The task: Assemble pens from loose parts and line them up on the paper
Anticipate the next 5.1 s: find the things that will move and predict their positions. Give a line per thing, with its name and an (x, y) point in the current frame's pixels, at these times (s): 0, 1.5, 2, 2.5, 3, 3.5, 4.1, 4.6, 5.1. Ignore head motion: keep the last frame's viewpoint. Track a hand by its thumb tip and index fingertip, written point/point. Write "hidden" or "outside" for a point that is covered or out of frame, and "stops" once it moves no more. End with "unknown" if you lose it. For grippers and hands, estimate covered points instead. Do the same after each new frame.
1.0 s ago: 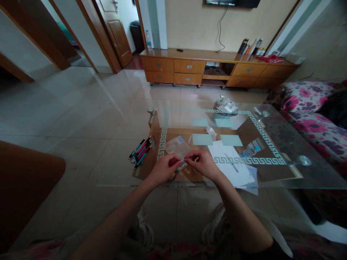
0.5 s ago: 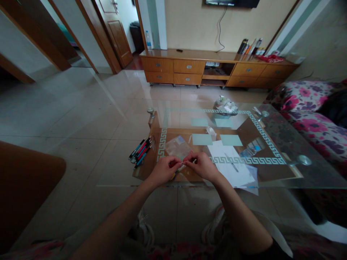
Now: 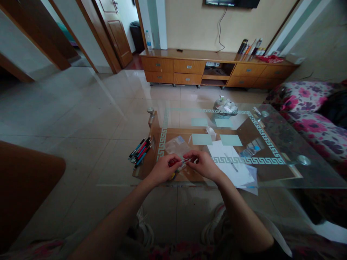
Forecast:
black grip section of red pen: (188, 160) (190, 151) (188, 152) (185, 155) (184, 157) stops
right hand: (188, 163)/(184, 157) (194, 149)/(195, 147) (193, 151)/(194, 148) (191, 154)/(190, 151) (189, 158)/(188, 154) (189, 157)/(189, 159) (189, 160)/(190, 160) (188, 159)/(190, 163) (187, 161)/(188, 163)

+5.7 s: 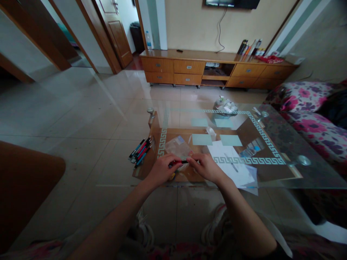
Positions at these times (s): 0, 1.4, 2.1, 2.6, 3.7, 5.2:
red and black pen: (177, 162) (177, 154) (186, 153) (207, 155) (236, 154) (238, 157)
black grip section of red pen: (184, 162) (185, 160) (193, 150) (213, 148) (233, 149) (234, 150)
left hand: (182, 164)/(182, 164) (171, 150)/(168, 141) (178, 157)/(171, 157) (189, 171)/(189, 167) (178, 161)/(178, 164) (150, 155)/(152, 152)
right hand: (188, 159)/(192, 169) (186, 163)/(187, 169) (194, 149)/(193, 154) (202, 157)/(201, 149) (240, 160)/(238, 156) (215, 153)/(214, 153)

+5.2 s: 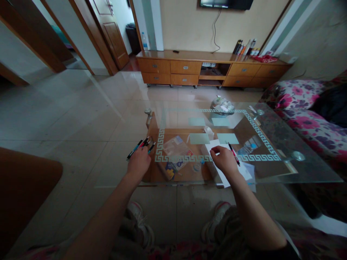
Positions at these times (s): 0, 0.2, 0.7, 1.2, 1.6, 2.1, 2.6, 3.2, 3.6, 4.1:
blue and black pen: (150, 149) (165, 154) (175, 164) (179, 156) (181, 165) (181, 163) (179, 163) (177, 163) (176, 164) (173, 164)
black grip section of blue pen: hidden (171, 149) (184, 162) (188, 156) (187, 162) (186, 161) (184, 160) (184, 161) stops
left hand: (148, 155)/(150, 153) (163, 157)/(166, 153) (177, 167)/(180, 161) (173, 159)/(174, 156) (180, 170)/(182, 165) (178, 168)/(182, 164) (176, 165)/(182, 161) (177, 166)/(181, 162) (177, 167)/(179, 163) (177, 167)/(178, 164)
right hand: (212, 151)/(211, 152) (199, 153)/(198, 152) (187, 159)/(189, 166) (192, 152)/(191, 162) (188, 156)/(192, 170) (188, 155)/(193, 168) (185, 161)/(185, 162) (188, 158)/(188, 167) (185, 164)/(186, 163) (186, 164)/(186, 161)

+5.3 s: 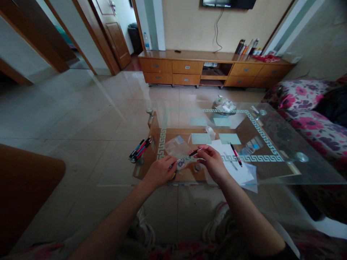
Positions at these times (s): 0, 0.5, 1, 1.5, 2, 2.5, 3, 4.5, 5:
blue and black pen: (172, 165) (172, 165) (173, 166) (173, 166) (175, 165) (176, 166) (173, 165) (164, 158) (170, 159)
black grip section of blue pen: (194, 153) (196, 164) (198, 160) hidden hidden hidden hidden hidden (205, 157)
thin white pen refill: hidden hidden (183, 161) (188, 158) (185, 157) (191, 155) (196, 162) (196, 160) (196, 160)
left hand: (177, 164)/(178, 164) (178, 163)/(179, 163) (180, 164)/(182, 165) (180, 163)/(181, 166) (181, 161)/(181, 169) (182, 165)/(184, 168) (173, 160)/(175, 159) (167, 155)/(166, 153) (174, 161)/(173, 159)
right hand: (199, 151)/(200, 148) (196, 161)/(193, 158) (187, 159)/(188, 159) (196, 154)/(200, 156) (185, 162)/(184, 160) (196, 151)/(194, 156) (197, 156)/(198, 160) (200, 154)/(201, 156) (208, 154)/(205, 151)

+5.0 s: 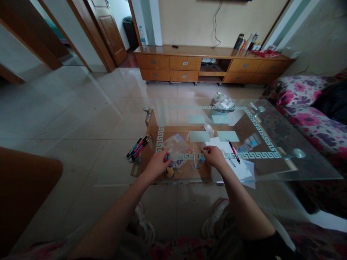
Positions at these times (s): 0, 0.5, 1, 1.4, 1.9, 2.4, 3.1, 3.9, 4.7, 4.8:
blue and black pen: (168, 158) (170, 163) (170, 163) (170, 163) (170, 163) (166, 158) (161, 146) (166, 150) (178, 161) (179, 161)
left hand: (172, 160)/(171, 158) (167, 164)/(168, 157) (166, 172)/(169, 155) (168, 173)/(169, 154) (171, 176)/(171, 155) (168, 167)/(169, 151) (165, 147)/(157, 140) (169, 151)/(162, 141) (181, 167)/(183, 159) (181, 167)/(183, 159)
right hand: (206, 152)/(203, 150) (203, 155)/(204, 154) (199, 171)/(201, 174) (190, 178)/(192, 179) (183, 173)/(182, 169) (179, 173)/(171, 167) (182, 171)/(175, 171) (183, 169)/(179, 170) (188, 154)/(188, 152) (187, 155)/(186, 153)

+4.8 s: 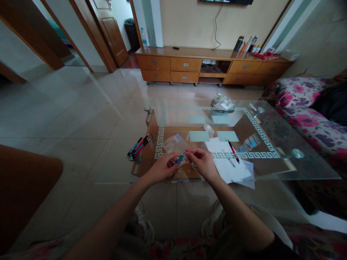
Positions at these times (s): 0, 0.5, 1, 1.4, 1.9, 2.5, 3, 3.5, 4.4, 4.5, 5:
blue and black pen: (179, 160) (179, 160) (177, 155) (172, 151) (172, 153) (172, 154) (173, 154) (174, 156) (176, 158) (177, 159) (179, 165)
thin white pen refill: (194, 157) (194, 157) (194, 157) (194, 157) (194, 157) (193, 153) (189, 158) (194, 148) (189, 150) (189, 150) (187, 153)
left hand: (181, 165)/(183, 158) (181, 165)/(184, 157) (180, 160)/(180, 154) (175, 154)/(172, 145) (175, 155)/(173, 147) (176, 155)/(173, 148) (176, 156)/(173, 148) (178, 159)/(177, 153) (180, 162)/(181, 156) (180, 162)/(182, 156) (183, 165)/(186, 159)
right hand: (187, 153)/(186, 152) (186, 154)/(185, 154) (190, 151)/(185, 149) (199, 146)/(195, 144) (202, 156)/(199, 152) (195, 161)/(194, 160) (197, 164)/(195, 162) (191, 153)/(190, 154) (191, 149)/(191, 147) stops

